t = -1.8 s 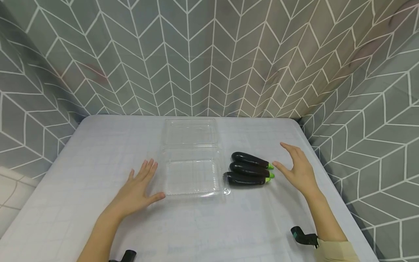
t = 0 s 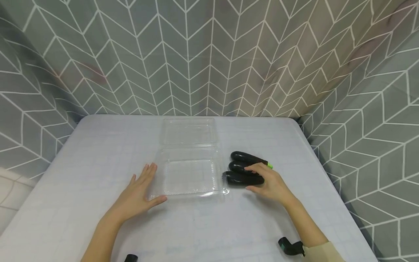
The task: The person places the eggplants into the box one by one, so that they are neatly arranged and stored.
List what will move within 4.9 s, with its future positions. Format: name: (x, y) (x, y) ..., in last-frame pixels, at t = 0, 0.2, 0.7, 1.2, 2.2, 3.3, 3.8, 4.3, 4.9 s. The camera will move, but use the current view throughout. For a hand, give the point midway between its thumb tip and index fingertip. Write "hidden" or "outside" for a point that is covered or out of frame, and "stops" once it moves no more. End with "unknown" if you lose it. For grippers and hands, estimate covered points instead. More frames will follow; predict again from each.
dark purple eggplant with green stem: (245, 179) (245, 179) (245, 179) (249, 181) (251, 168) (213, 162) (191, 170) (186, 180) (187, 186)
right hand: (246, 180) (244, 183) (244, 184) (250, 185) (254, 172) (215, 165) (194, 173) (188, 183) (188, 188)

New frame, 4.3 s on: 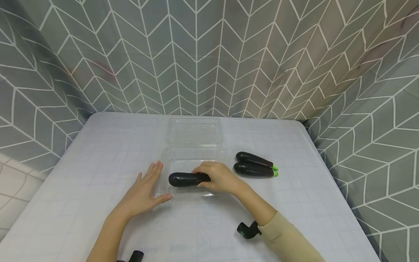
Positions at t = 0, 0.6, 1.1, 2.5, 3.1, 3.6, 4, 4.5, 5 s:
right hand: (193, 182) (193, 187) (193, 185) (196, 176) (216, 178) (235, 174) (250, 172) (260, 173) (260, 171)

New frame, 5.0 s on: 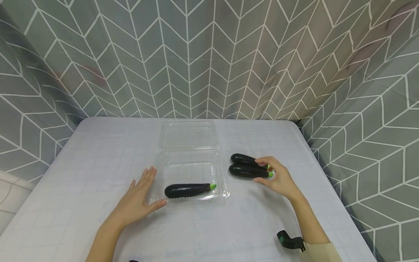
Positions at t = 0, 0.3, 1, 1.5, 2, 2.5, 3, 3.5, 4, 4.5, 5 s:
dark purple eggplant with green stem: (249, 172) (249, 172) (249, 172) (248, 172) (250, 169) (246, 163) (235, 158) (222, 156) (208, 158) (198, 162) (189, 169)
right hand: (255, 172) (255, 173) (252, 175) (252, 176) (254, 173) (250, 168) (239, 162) (226, 159) (212, 161) (202, 165) (192, 171)

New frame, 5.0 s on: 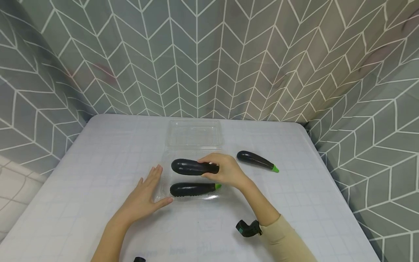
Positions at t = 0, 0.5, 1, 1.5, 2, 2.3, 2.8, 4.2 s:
dark purple eggplant with green stem: (195, 168) (192, 174) (192, 176) stops
right hand: (198, 171) (193, 176) (194, 177) (195, 174) (199, 173) (203, 170) (213, 167) (255, 159)

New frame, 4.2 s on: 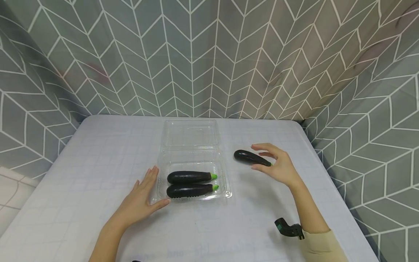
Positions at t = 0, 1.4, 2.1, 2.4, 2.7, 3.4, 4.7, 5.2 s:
dark purple eggplant with green stem: (253, 158) (253, 158) (253, 158) (253, 158) (253, 158) (253, 154) (241, 145) (231, 143)
right hand: (252, 159) (262, 156) (260, 156) (258, 158) (257, 160) (257, 158) (247, 149) (237, 148)

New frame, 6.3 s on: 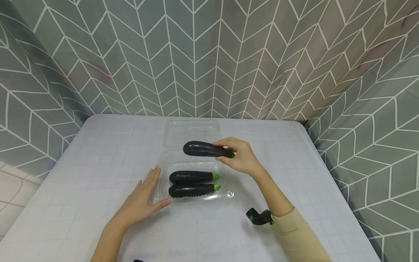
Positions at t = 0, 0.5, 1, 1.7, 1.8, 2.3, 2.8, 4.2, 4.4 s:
dark purple eggplant with green stem: (208, 150) (197, 158) (195, 162) (195, 165) stops
right hand: (213, 153) (202, 160) (199, 164) (199, 165) (199, 165) (201, 163) (207, 159) (222, 141) (222, 141)

